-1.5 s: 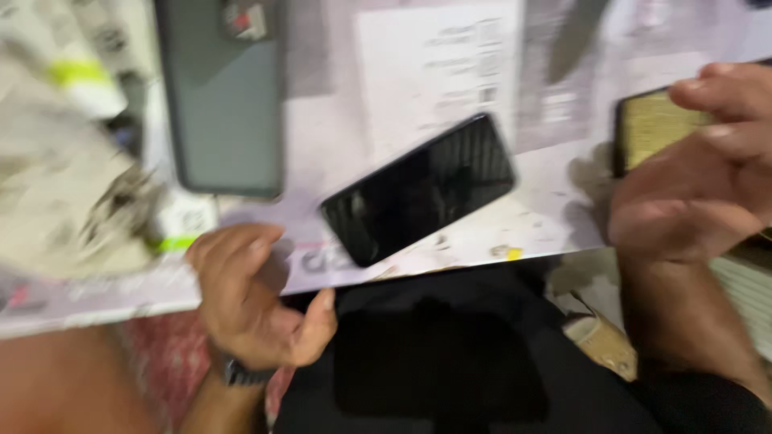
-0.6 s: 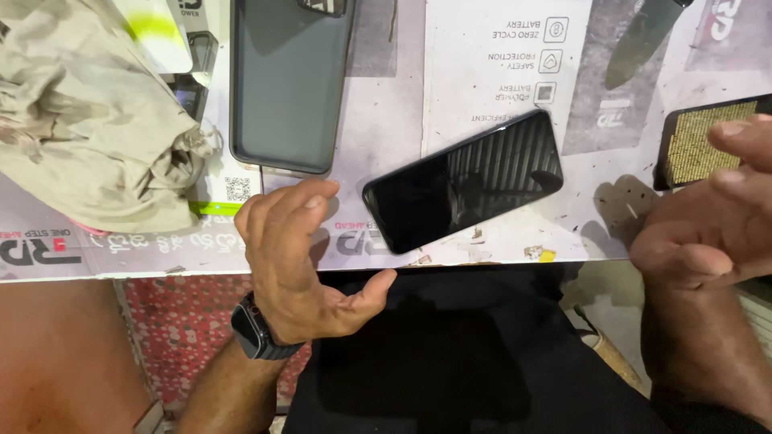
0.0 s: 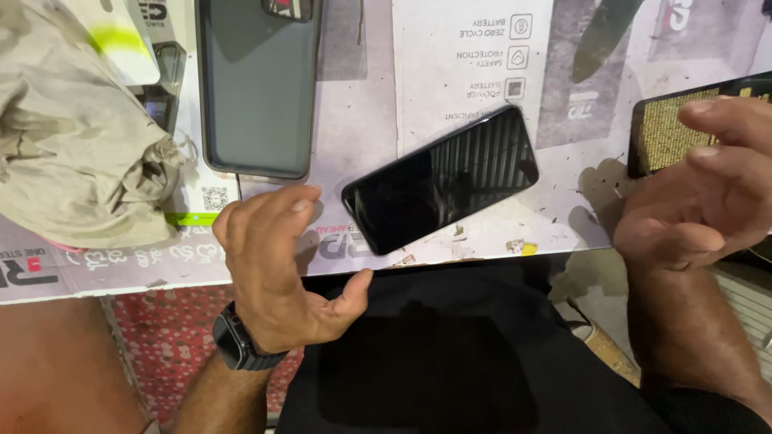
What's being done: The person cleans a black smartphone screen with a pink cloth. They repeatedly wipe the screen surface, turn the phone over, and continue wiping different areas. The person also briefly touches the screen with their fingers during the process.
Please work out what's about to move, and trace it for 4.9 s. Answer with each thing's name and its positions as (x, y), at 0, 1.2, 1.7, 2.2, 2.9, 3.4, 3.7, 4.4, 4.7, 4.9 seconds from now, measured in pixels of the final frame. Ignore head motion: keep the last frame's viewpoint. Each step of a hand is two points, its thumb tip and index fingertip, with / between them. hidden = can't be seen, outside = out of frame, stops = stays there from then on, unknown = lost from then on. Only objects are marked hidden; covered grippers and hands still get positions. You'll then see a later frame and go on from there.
left hand: (368, 263)/(303, 202) (380, 263)/(319, 192) (379, 260)/(326, 184) (381, 260)/(319, 181) (387, 254)/(320, 189) (389, 252)/(316, 196) (389, 253)/(317, 197) stops
right hand: (700, 244)/(693, 151) (617, 273)/(645, 172) (638, 277)/(653, 171) (634, 262)/(652, 165) (482, 279)/(443, 173) (481, 279)/(435, 181) (481, 284)/(436, 189) (480, 295)/(437, 200) (477, 304)/(437, 210) (475, 308)/(436, 211)

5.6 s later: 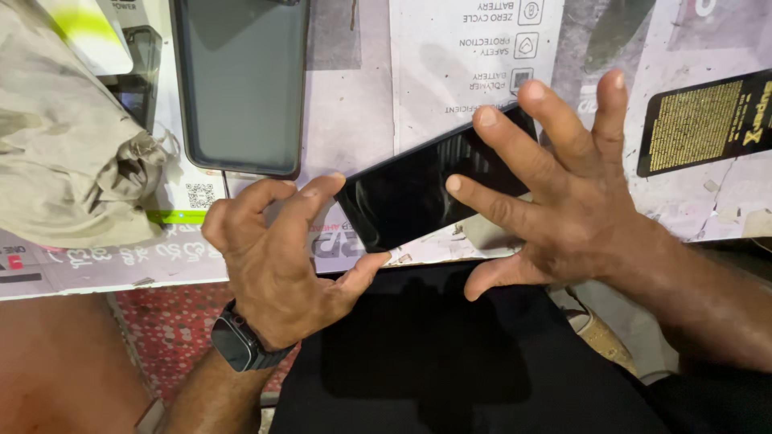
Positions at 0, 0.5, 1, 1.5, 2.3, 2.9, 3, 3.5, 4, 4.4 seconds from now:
right hand: (477, 299)/(446, 184) (459, 323)/(419, 213) (492, 308)/(450, 193) (470, 333)/(425, 222) (455, 326)/(413, 207) (465, 335)/(420, 226) (455, 342)/(406, 229) (408, 314)/(369, 189) (431, 326)/(406, 193) (414, 321)/(377, 182)

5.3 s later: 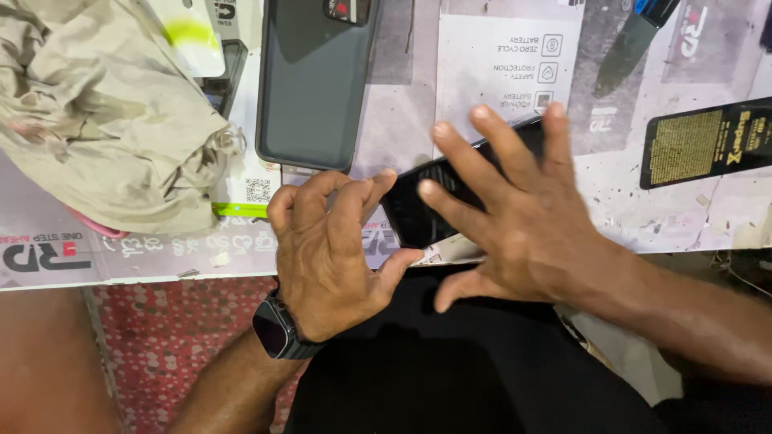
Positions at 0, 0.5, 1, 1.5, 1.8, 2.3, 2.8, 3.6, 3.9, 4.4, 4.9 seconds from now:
black smartphone: (470, 182) (471, 182) (470, 181) (467, 181) (471, 181) (471, 184) (471, 178) (483, 174) (476, 174) (482, 176) (486, 174)
left hand: (416, 252)/(369, 183) (416, 253)/(370, 181) (416, 253)/(368, 183) (413, 251)/(365, 179) (417, 254)/(373, 181) (415, 255)/(371, 184) (416, 253)/(374, 173) (423, 245)/(393, 167) (412, 250)/(384, 168) (418, 258)/(383, 171) (419, 253)/(397, 171)
right hand: (439, 307)/(431, 193) (447, 320)/(430, 195) (451, 317)/(438, 181) (444, 314)/(419, 179) (447, 309)/(430, 193) (524, 288)/(484, 177) (494, 325)/(450, 219) (487, 311)/(470, 251) (525, 217)/(548, 176) (598, 178)/(614, 172) (547, 208)/(565, 166)

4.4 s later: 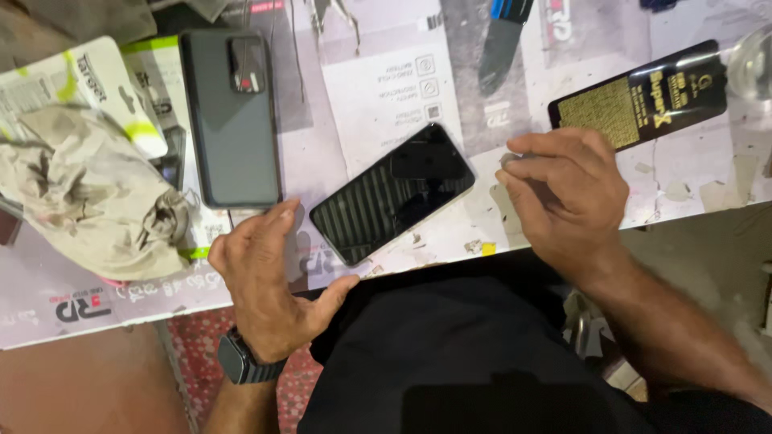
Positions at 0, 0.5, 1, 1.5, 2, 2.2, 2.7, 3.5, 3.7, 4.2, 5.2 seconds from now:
black smartphone: (392, 194) (395, 192) (391, 190) (393, 189) (395, 188) (391, 187) (396, 186) (414, 187) (421, 182) (425, 185) (432, 165)
left hand: (354, 275)/(291, 209) (359, 270)/(307, 206) (361, 265)/(309, 203) (358, 266)/(301, 204) (350, 268)/(318, 218) (344, 263)/(323, 228) (360, 259)/(339, 209) (366, 247)/(352, 177) (372, 247)/(360, 180) (366, 232)/(368, 180) (391, 251)/(371, 187)
right hand: (501, 174)/(509, 167) (467, 211)/(469, 170) (428, 223)/(437, 126) (476, 188)/(477, 163) (472, 196)/(459, 170) (458, 195)/(444, 165) (450, 198)/(442, 159) (472, 204)/(443, 153) (477, 200)/(452, 155) (487, 220)/(463, 153) (476, 176)/(471, 139)

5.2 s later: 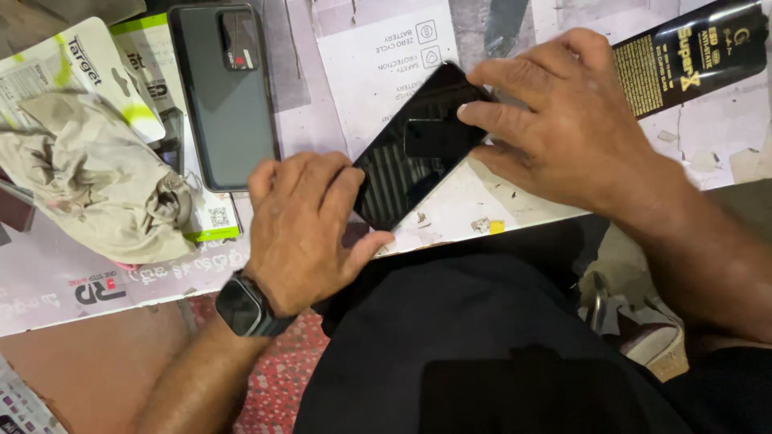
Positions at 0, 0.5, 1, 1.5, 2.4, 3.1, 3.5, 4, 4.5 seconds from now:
black smartphone: (422, 146) (418, 153) (412, 135) (422, 153) (400, 177) (402, 169) (405, 167) (405, 166) (405, 160)
left hand: (384, 238)/(358, 173) (384, 235)/(409, 208) (386, 223)/(373, 169) (363, 168)/(360, 146) (379, 231)/(359, 149) (399, 213)/(375, 146) (399, 211)/(377, 142) (400, 210)/(376, 143) (396, 204)/(374, 138)
right hand: (473, 155)/(464, 114) (467, 131)/(456, 106) (468, 183)/(457, 133) (451, 232)/(465, 148) (456, 199)/(423, 126) (445, 208)/(442, 148) (440, 207)/(436, 166) (438, 206)/(429, 168) (430, 198)/(405, 167)

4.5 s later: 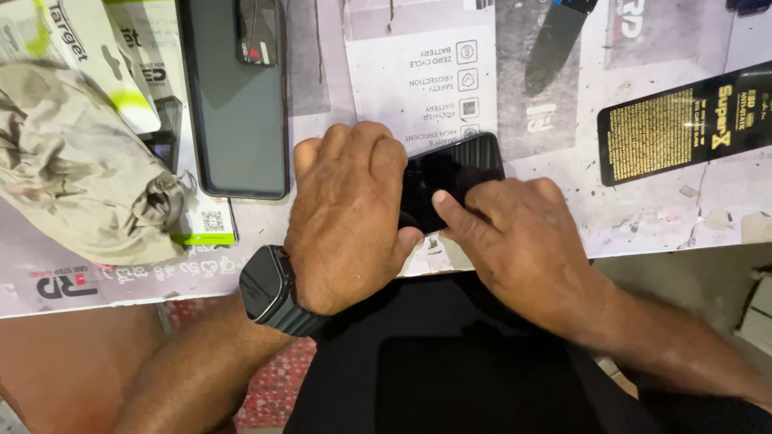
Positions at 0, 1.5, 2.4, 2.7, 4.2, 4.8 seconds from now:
right hand: (450, 229)/(428, 196) (454, 225)/(424, 200) (453, 226)/(425, 200) (456, 228)/(426, 203) (458, 227)/(443, 212) (454, 228)/(449, 220)

